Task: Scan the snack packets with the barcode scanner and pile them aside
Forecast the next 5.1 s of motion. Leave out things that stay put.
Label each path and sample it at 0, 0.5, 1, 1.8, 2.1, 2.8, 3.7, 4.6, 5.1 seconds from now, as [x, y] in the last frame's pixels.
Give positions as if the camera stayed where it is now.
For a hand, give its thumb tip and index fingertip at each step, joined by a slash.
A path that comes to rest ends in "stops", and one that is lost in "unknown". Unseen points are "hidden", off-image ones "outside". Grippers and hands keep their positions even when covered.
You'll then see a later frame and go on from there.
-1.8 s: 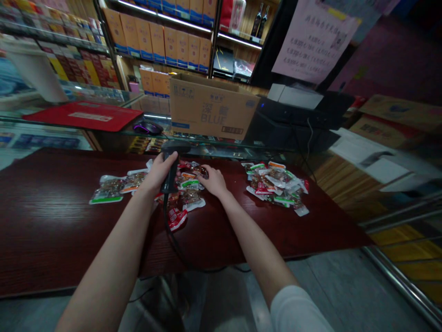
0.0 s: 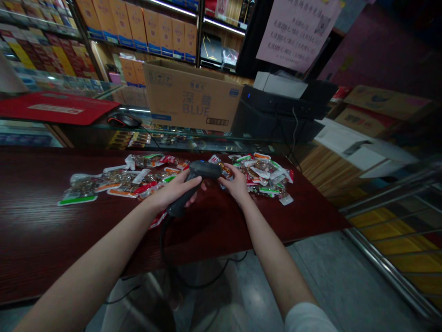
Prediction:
black barcode scanner: [195, 178] [193, 176] [162, 165] [162, 166] [160, 165] [163, 161] [189, 174] [155, 158] [152, 156]
amber snack packet with white end: [223, 169] [223, 169] [258, 160] hidden hidden hidden hidden hidden hidden
orange-edged clear snack packet: hidden hidden [185, 171] [185, 171] [185, 171] [213, 163] hidden [231, 176] hidden
left hand: [204, 177]/[202, 185] [203, 175]/[200, 182] [176, 157]/[170, 161] [173, 160]/[170, 164] [172, 159]/[170, 165] [174, 157]/[173, 159] [200, 172]/[196, 178] [165, 149]/[164, 154] [162, 148]/[161, 152]
right hand: [219, 177]/[222, 164] [220, 177]/[225, 161] [262, 160]/[263, 156] [268, 167]/[262, 161] [204, 176]/[201, 168] [222, 158]/[226, 159] unknown

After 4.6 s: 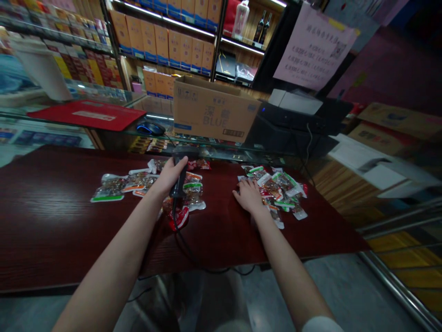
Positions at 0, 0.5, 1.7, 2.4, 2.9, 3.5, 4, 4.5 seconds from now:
black barcode scanner: [180, 164] [178, 162] [214, 183] [228, 197] [198, 176] [173, 171] [174, 170] [150, 166]
red snack packet: [200, 165] [195, 166] [268, 180] [257, 181] [250, 183] [248, 178] stops
green-edged clear snack packet: [194, 196] [194, 196] [194, 196] [194, 196] [194, 196] [194, 196] [195, 193] [196, 181]
left hand: [190, 157]/[187, 161] [188, 156]/[185, 159] [224, 180]/[221, 185] [238, 196]/[234, 202] [210, 174]/[204, 179] [184, 168]/[184, 171] [181, 166]/[181, 171] [158, 165]/[159, 168]
right hand: [233, 187]/[235, 183] [202, 171]/[203, 165] [264, 183]/[255, 177] [254, 180]/[240, 176] [255, 185]/[249, 176] [235, 187]/[236, 181] [193, 196]/[201, 190] [196, 182]/[202, 178]

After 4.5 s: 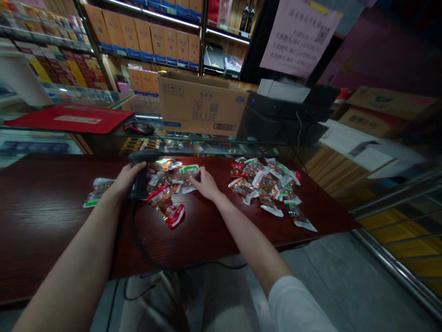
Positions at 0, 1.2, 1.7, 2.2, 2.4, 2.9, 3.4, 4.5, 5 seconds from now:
black barcode scanner: [141, 167] [135, 167] [169, 166] [186, 161] [193, 163] [207, 172] [199, 171] [187, 170] [199, 174]
green-edged clear snack packet: [189, 177] [211, 166] [214, 162] [207, 167] [230, 165] [232, 168] [244, 166] [251, 168] hidden
orange-edged clear snack packet: hidden hidden hidden hidden hidden hidden hidden [221, 176] [233, 169]
left hand: [149, 165]/[151, 167] [145, 165]/[148, 167] [176, 164]/[178, 163] [196, 160]/[193, 162] [202, 160]/[202, 164] [218, 169]/[215, 175] [209, 167]/[209, 171] [196, 165]/[195, 167] [205, 174]/[203, 179]
right hand: [190, 179]/[195, 174] [212, 164]/[216, 161] [219, 159]/[222, 158] [212, 164]/[214, 162] [230, 165]/[232, 161] [231, 173]/[232, 163] [244, 172]/[249, 158] [235, 171]/[236, 172] [236, 173]/[240, 163]

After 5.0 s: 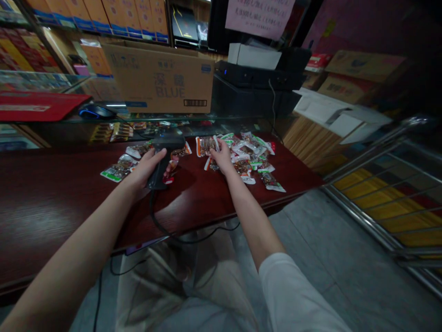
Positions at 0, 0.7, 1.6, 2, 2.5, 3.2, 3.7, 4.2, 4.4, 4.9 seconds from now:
black barcode scanner: [163, 151] [165, 154] [166, 153] [166, 152] [171, 156] [165, 153] [140, 143] [140, 143] [144, 145] [160, 151]
orange-edged clear snack packet: [207, 146] [206, 147] [210, 147] [210, 144] [207, 144] [204, 145] [215, 148] [197, 168] stops
orange-edged clear snack packet: [182, 149] [182, 149] [182, 149] [182, 149] [182, 149] [182, 149] [182, 149] [181, 146] [194, 138] [193, 143]
right hand: [209, 149]/[214, 139] [212, 144]/[211, 142] [215, 142]/[216, 141] [223, 136]/[212, 139] [221, 136]/[210, 140] [212, 141]/[209, 139] [215, 146]/[216, 133] [185, 149]/[189, 147] [196, 142]/[199, 143] [190, 147]/[192, 144]

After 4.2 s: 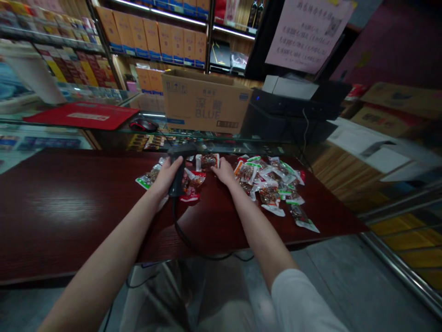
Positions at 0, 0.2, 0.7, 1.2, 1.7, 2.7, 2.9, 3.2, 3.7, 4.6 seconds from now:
black barcode scanner: [179, 160] [183, 162] [197, 170] [180, 161] [169, 156] [190, 167] [193, 168] [196, 171] [164, 155] [164, 155]
orange-edged clear snack packet: [243, 172] [243, 172] [243, 172] [243, 172] [231, 176] hidden hidden hidden hidden hidden
orange-edged clear snack packet: [208, 162] [222, 157] [223, 162] [232, 168] hidden hidden hidden hidden hidden hidden
red snack packet: [192, 187] [192, 187] [192, 187] [192, 187] [192, 187] [224, 161] [218, 165] [218, 172] [223, 173] hidden
orange-edged clear snack packet: hidden hidden hidden hidden hidden hidden hidden hidden [183, 175] [201, 161]
left hand: [185, 156]/[186, 159] [189, 158]/[193, 164] [202, 168]/[203, 175] [188, 156]/[192, 161] [175, 150]/[177, 157] [196, 163]/[200, 171] [198, 164]/[201, 171] [204, 168]/[201, 175] [171, 147]/[175, 155] [174, 150]/[174, 156]
right hand: [212, 167]/[216, 165] [224, 162]/[228, 163] [220, 167]/[222, 164] [236, 167]/[240, 160] [220, 174]/[224, 166] [232, 157]/[234, 156] [225, 160]/[226, 159] [221, 161]/[221, 160] [221, 164]/[223, 154] [203, 175]/[208, 160]

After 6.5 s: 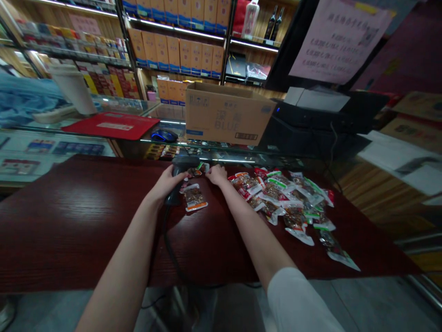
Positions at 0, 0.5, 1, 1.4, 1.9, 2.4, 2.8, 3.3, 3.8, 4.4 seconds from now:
black barcode scanner: [179, 172] [179, 173] [182, 173] [190, 174] [210, 184] [210, 184] [209, 184] [213, 186] [217, 190] [169, 171]
green-edged clear snack packet: [200, 170] [202, 171] [202, 173] [257, 182] [278, 189] [270, 184] [281, 181] [278, 182] [272, 182] [260, 183]
left hand: [192, 173]/[186, 171] [193, 173]/[186, 170] [195, 174]/[189, 170] [204, 177]/[197, 175] [222, 187]/[215, 185] [222, 187]/[216, 186] [222, 188]/[216, 185] [226, 189]/[219, 186] [230, 193]/[222, 193] [178, 169]/[174, 169]
right hand: [205, 174]/[209, 171] [208, 177]/[207, 171] [206, 178]/[202, 169] [242, 180]/[238, 172] [251, 184]/[248, 175] [255, 185]/[245, 186] [250, 183]/[244, 183] [246, 186]/[245, 183] [243, 187]/[242, 185] [240, 177]/[237, 170]

